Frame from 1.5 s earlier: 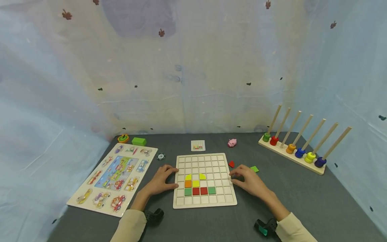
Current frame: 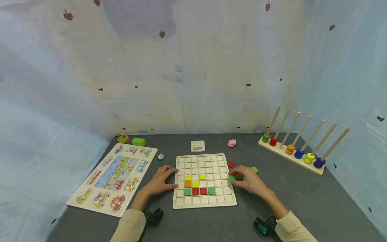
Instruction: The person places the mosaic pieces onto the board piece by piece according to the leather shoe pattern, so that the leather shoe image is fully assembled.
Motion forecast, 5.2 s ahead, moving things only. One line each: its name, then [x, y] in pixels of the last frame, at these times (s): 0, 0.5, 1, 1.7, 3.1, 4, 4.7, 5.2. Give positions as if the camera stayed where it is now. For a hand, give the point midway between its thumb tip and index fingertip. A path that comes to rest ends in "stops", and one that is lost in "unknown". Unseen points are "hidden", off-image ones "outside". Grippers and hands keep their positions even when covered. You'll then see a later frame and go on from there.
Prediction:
green square tile: [232, 178] [220, 190] stops
lime green square tile: [255, 169] [255, 169] [255, 169] [255, 169] [240, 171] [202, 184] stops
right hand: [227, 180] [216, 192] [216, 193] [224, 182] [238, 173] [201, 188] [202, 185] [226, 176]

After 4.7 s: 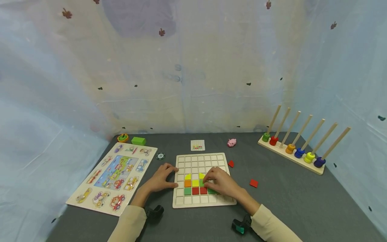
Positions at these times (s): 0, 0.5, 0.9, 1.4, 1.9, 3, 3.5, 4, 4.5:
red square tile: [254, 184] [254, 183] [254, 183] [254, 183] [248, 182] [210, 183] stops
right hand: [202, 185] [226, 176] [240, 179] [250, 185] [244, 183] [208, 185] [209, 183] [228, 162] [228, 164]

